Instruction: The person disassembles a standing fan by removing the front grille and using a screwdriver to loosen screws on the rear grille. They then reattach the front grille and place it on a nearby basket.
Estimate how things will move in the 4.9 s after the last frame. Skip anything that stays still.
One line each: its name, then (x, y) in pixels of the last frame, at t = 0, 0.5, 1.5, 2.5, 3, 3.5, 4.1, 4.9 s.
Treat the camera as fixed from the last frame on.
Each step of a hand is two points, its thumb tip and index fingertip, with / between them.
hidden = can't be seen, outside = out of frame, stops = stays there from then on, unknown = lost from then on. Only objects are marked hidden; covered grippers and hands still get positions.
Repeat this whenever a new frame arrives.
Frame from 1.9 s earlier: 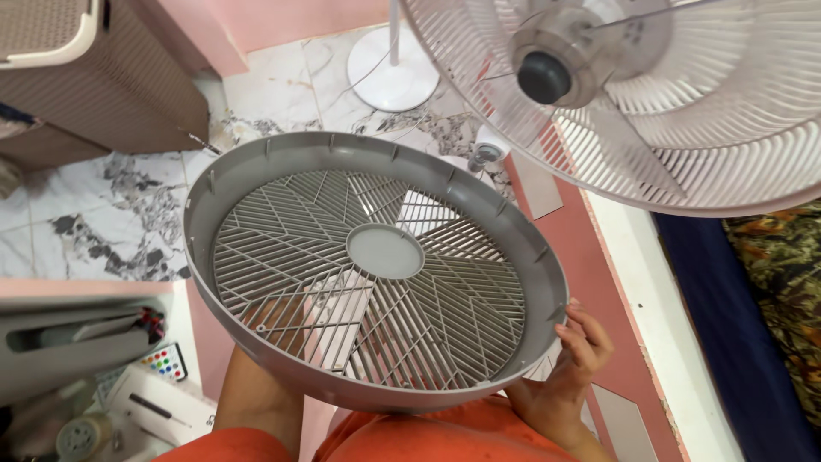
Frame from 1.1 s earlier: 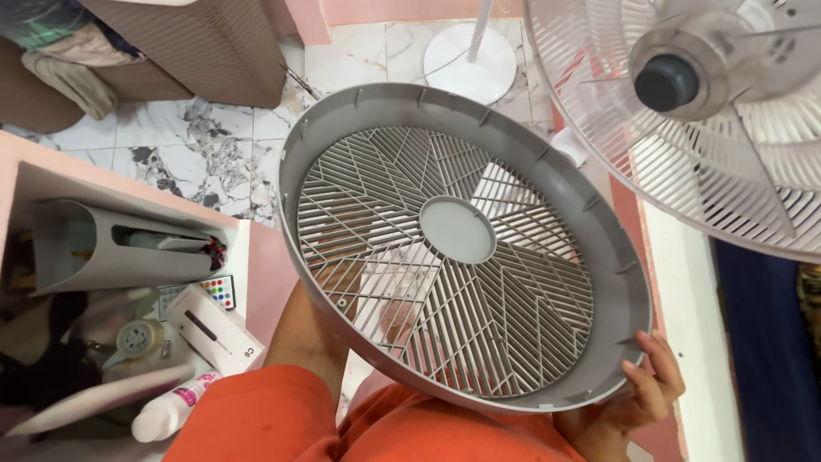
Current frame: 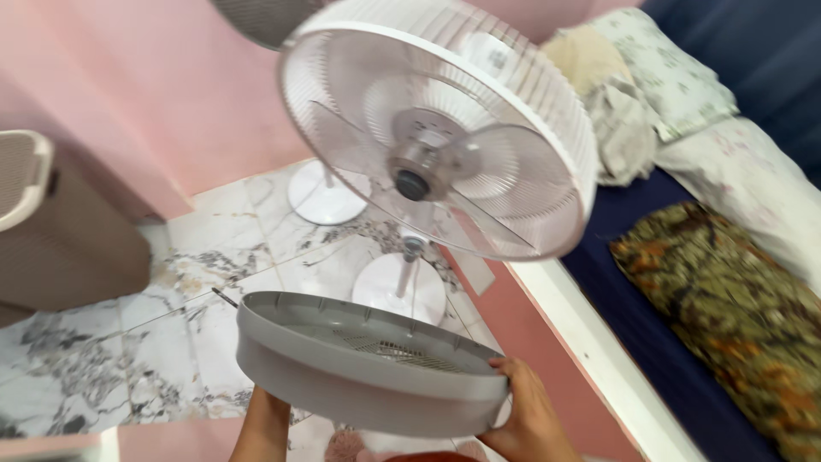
grey round fan grille: (369, 362) (430, 363) (506, 380) (196, 337) (67, 271) outside outside outside
red-handled screwdriver: (227, 299) (297, 277) (389, 356) (192, 410) (169, 380) (62, 310) outside (7, 264)
left hand: (268, 303)/(297, 298) (334, 283)/(359, 284) (397, 325)/(401, 347) (184, 380)/(203, 387) (101, 342)/(134, 355) (21, 298)/(48, 305) outside outside
right hand: (469, 423)/(492, 366) outside/(524, 423) (512, 443)/(530, 405) (276, 364)/(275, 333) (171, 320)/(157, 302) (78, 256)/(66, 248) outside outside

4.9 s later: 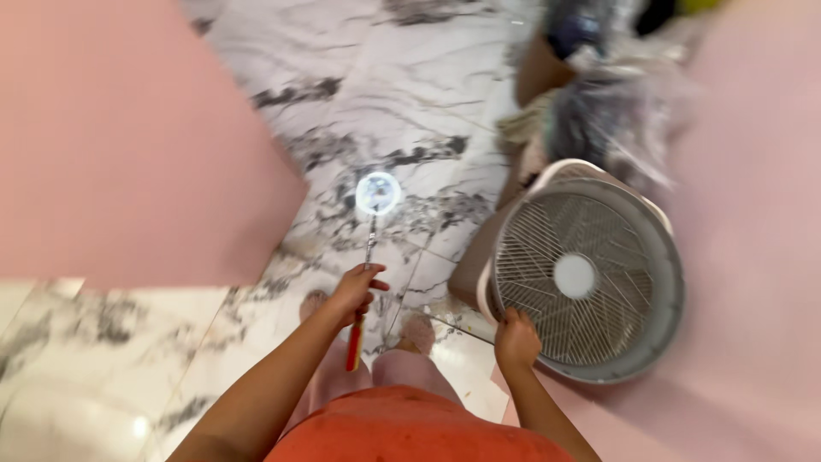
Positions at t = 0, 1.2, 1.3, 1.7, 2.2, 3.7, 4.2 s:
grey round fan grille: (580, 277) (384, 447) (384, 447) hidden hidden hidden hidden
red-handled screwdriver: (363, 290) outside outside outside outside outside outside
left hand: (376, 270)/(383, 270) outside/(133, 443) outside outside outside outside outside
right hand: (509, 321)/(509, 317) (215, 400)/(191, 423) (176, 424)/(156, 450) (67, 455)/outside outside outside outside

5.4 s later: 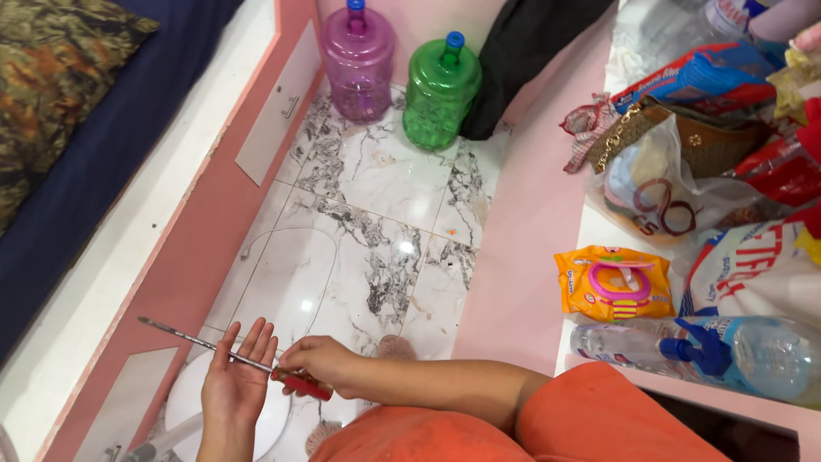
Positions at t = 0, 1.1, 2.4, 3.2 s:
red-handled screwdriver: (240, 358) (265, 353) (184, 334) (136, 232)
left hand: (220, 344)/(240, 325) (242, 338)/(263, 316) (143, 354)/(175, 328) (121, 311)/(139, 290)
right hand: (286, 356)/(284, 359) (323, 320)/(312, 336) (205, 348)/(209, 347) (164, 227)/(164, 229)

